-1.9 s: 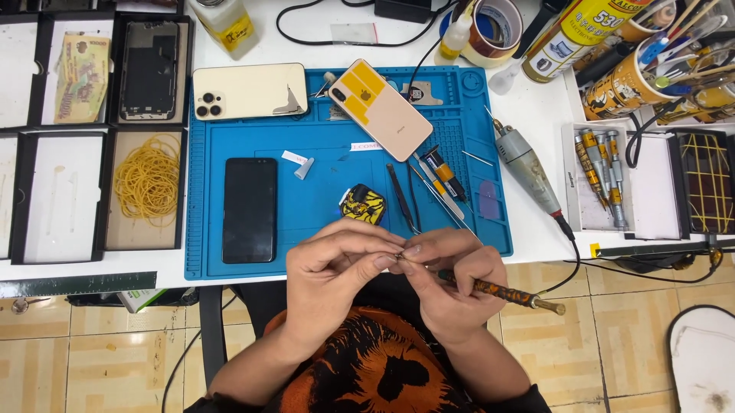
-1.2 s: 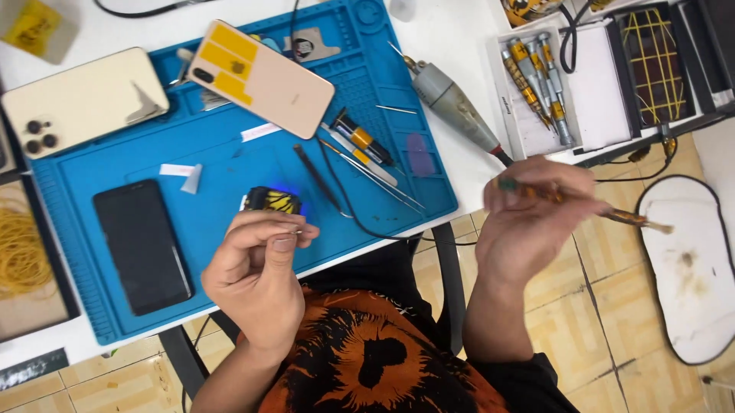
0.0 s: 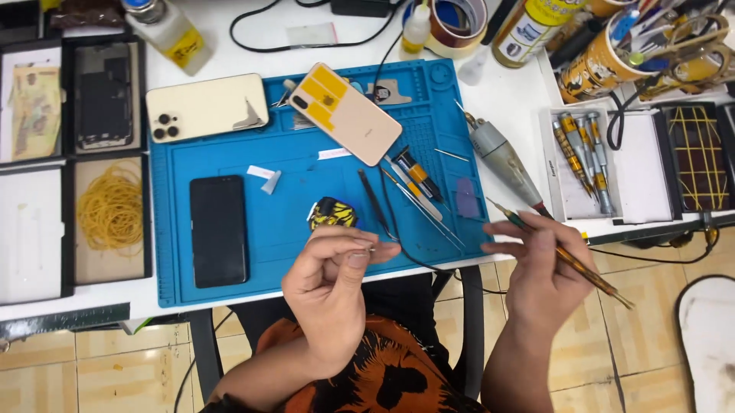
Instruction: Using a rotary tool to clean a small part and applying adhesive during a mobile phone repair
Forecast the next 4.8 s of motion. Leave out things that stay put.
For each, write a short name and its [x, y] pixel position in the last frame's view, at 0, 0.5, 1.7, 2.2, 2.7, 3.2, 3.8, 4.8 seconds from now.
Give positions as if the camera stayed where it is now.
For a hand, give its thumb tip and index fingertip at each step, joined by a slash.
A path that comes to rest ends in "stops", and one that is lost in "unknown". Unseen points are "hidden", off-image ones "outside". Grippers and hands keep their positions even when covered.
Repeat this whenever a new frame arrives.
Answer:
orange patterned precision knife: [563, 254] [458, 383] [431, 367] [428, 362] [428, 357] [441, 351] [539, 234] [525, 222]
tiny metal phone part: [372, 250] [336, 291] [338, 297] [335, 294] [339, 290] [342, 285] [371, 259] [360, 256]
left hand: [362, 251]/[366, 246] [318, 292]/[331, 288] [329, 291]/[329, 291] [323, 291]/[328, 287] [328, 286]/[333, 282] [327, 282]/[336, 278] [359, 260]/[366, 255] [348, 258]/[357, 256]
right hand: [544, 228]/[524, 217] [412, 357]/[405, 336] [383, 339]/[388, 313] [377, 337]/[380, 305] [379, 328]/[381, 302] [393, 325]/[393, 299] [496, 209]/[495, 206] [484, 202]/[484, 196]

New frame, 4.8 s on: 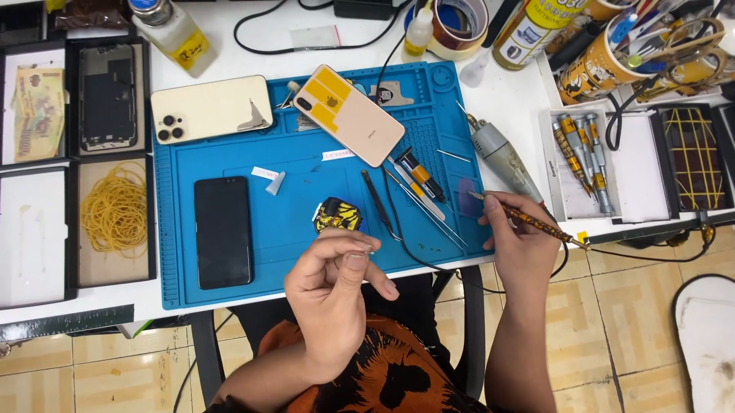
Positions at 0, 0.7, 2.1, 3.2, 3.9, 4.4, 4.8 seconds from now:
orange patterned precision knife: [528, 219] [524, 332] [449, 323] [523, 294] [534, 211] [557, 255] [509, 278]
tiny metal phone part: [371, 251] [357, 274] [341, 280] [351, 268] [433, 227] [423, 216] [416, 232]
left hand: [359, 253]/[368, 252] [346, 272]/[354, 269] [335, 275]/[335, 272] [341, 262]/[348, 260] [426, 226]/[428, 222] [416, 215]/[421, 214] [406, 230]/[409, 227]
right hand: [488, 200]/[488, 194] [484, 318]/[461, 297] [391, 303]/[391, 284] [472, 245]/[459, 252] [491, 195]/[489, 189] [516, 230]/[507, 231] [479, 269]/[468, 260]

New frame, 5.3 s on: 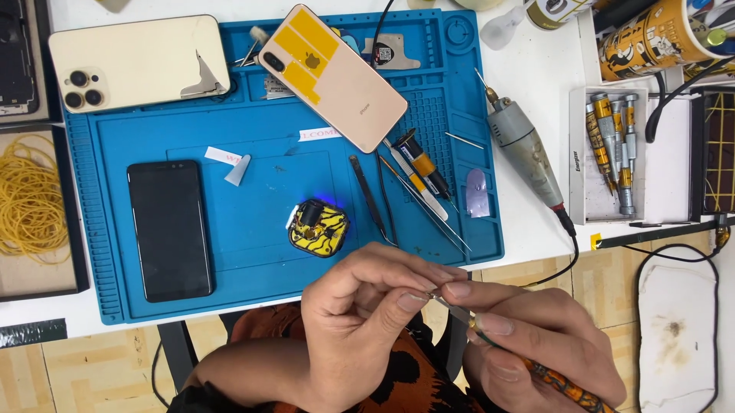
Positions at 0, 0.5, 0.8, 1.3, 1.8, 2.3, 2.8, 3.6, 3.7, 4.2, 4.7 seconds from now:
orange patterned precision knife: [542, 373] [542, 371] [545, 371] [552, 371] [566, 238] [579, 245] [568, 409] [562, 406] [561, 405] [561, 408] [580, 240]
tiny metal phone part: [433, 295] [435, 293] [437, 291] [439, 292] [428, 256] [453, 276] [449, 323] [447, 321] [447, 320] [448, 321] [432, 282]
left hand: [420, 292]/[422, 283] [423, 289]/[425, 281] [424, 287]/[428, 280] [425, 290]/[431, 283] [419, 256]/[422, 252] [440, 274]/[447, 271] [434, 321]/[439, 317] [432, 319]/[433, 314] [433, 318]/[434, 314] [434, 318]/[437, 309] [420, 282]/[424, 274]
right hand: [500, 351]/[492, 321] [500, 349]/[490, 316] [501, 347]/[490, 314] [512, 352]/[497, 320] [515, 208]/[517, 195] [529, 209]/[526, 202] [505, 384]/[510, 356] [502, 377]/[504, 346] [497, 377]/[503, 345] [497, 378]/[505, 348] [527, 206]/[530, 196]

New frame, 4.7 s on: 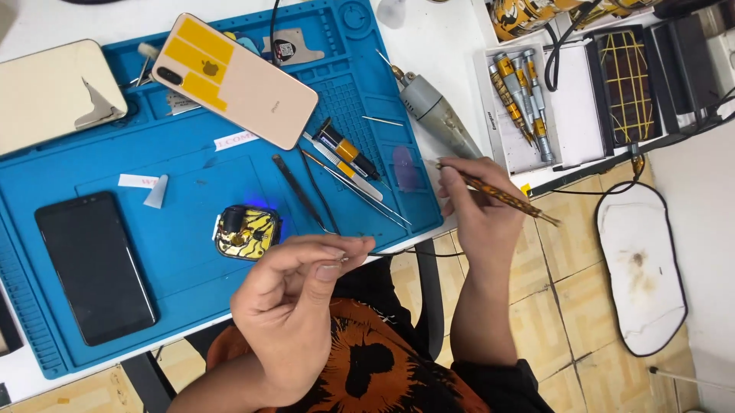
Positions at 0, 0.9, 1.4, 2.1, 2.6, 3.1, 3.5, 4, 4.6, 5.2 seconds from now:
orange patterned precision knife: [494, 193] [494, 350] [470, 360] [474, 357] [470, 356] [470, 352] [476, 350] [476, 349] [486, 211] [485, 214]
tiny metal phone part: [345, 258] [355, 305] [348, 316] [350, 320] [346, 323] [347, 320] [349, 318] [348, 317] [346, 281] [342, 293]
left hand: [333, 260]/[336, 253] [343, 312]/[350, 294] [337, 318]/[341, 303] [337, 320]/[338, 308] [339, 321]/[335, 312] [338, 323]/[336, 310] [336, 319]/[338, 309] [341, 321]/[337, 307] [333, 282]/[337, 274] [328, 293]/[337, 283]
right hand: [443, 171]/[443, 161] [448, 331]/[441, 320] [428, 347]/[421, 317] [436, 351]/[427, 315] [434, 348]/[424, 320] [436, 341]/[422, 315] [435, 345]/[423, 315] [434, 344]/[422, 314] [440, 179]/[441, 174] [435, 180]/[438, 175]

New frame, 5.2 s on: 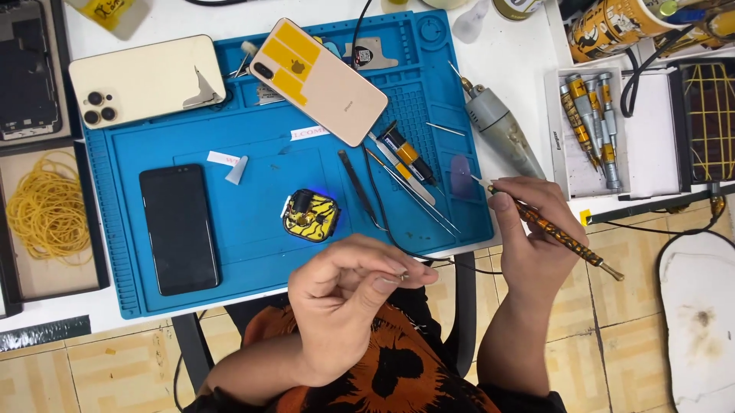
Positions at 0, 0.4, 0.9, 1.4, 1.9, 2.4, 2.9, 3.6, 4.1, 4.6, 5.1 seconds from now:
orange patterned precision knife: [547, 227] [554, 229] [559, 230] [558, 231] [558, 232] [632, 262] [535, 208] [399, 96] stops
tiny metal phone part: [403, 276] [403, 282] [404, 291] [405, 300] [400, 300] [376, 303] [229, 291] [234, 307] [92, 341] outside outside
yellow and black UV lamp: [310, 216] [310, 216] [310, 216] [310, 216] [310, 216] [310, 216] [310, 216] [310, 216] [293, 218] hidden hidden
left hand: [391, 274]/[399, 267] [392, 280]/[398, 274] [392, 285]/[399, 276] [391, 297]/[398, 286] [387, 297]/[394, 285] [362, 301]/[371, 292] [219, 292]/[225, 287] [224, 311]/[235, 305] [76, 345]/[89, 339] outside outside
right hand: [496, 190]/[499, 185] [502, 190]/[503, 188] [504, 191]/[507, 186] [505, 192]/[509, 188] [503, 193]/[507, 189] [610, 210]/[590, 204] [557, 184]/[541, 155] [318, 190]/[332, 147] [246, 277]/[261, 208] unknown

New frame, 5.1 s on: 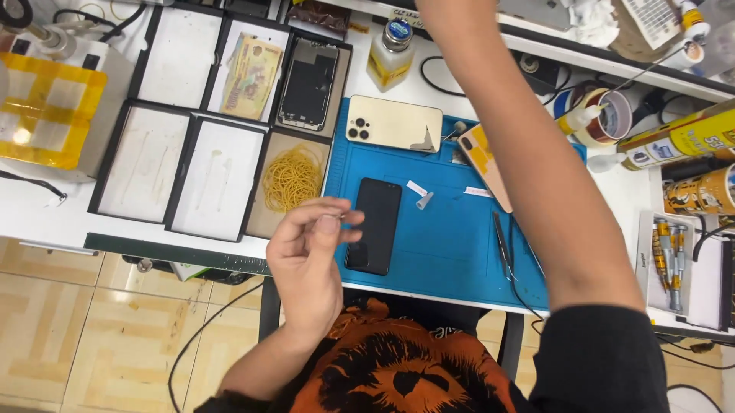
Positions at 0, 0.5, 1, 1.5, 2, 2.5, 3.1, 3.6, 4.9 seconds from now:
tiny metal phone part: [341, 217] [448, 258] [439, 271] [506, 271] [500, 271] [496, 270] hidden hidden hidden
small purple plastic film: [573, 266] [573, 266] [573, 266] [573, 266] [573, 266] [567, 265] [568, 284] [239, 300] hidden
left hand: [331, 213]/[339, 211] [441, 252]/[448, 257] [438, 275]/[440, 272] [500, 269]/[502, 269] [495, 269]/[496, 268] [490, 269]/[493, 268] [327, 323]/[335, 321] [112, 387]/[116, 386] [192, 284]/[211, 275]
right hand: outside/[439, 10] [449, 258]/[439, 253] [524, 293]/[524, 280] [620, 288]/[633, 288] [590, 276]/[602, 278] [592, 273]/[589, 277] [586, 295]/[582, 305] [225, 304]/[234, 305] [230, 263]/[234, 264]

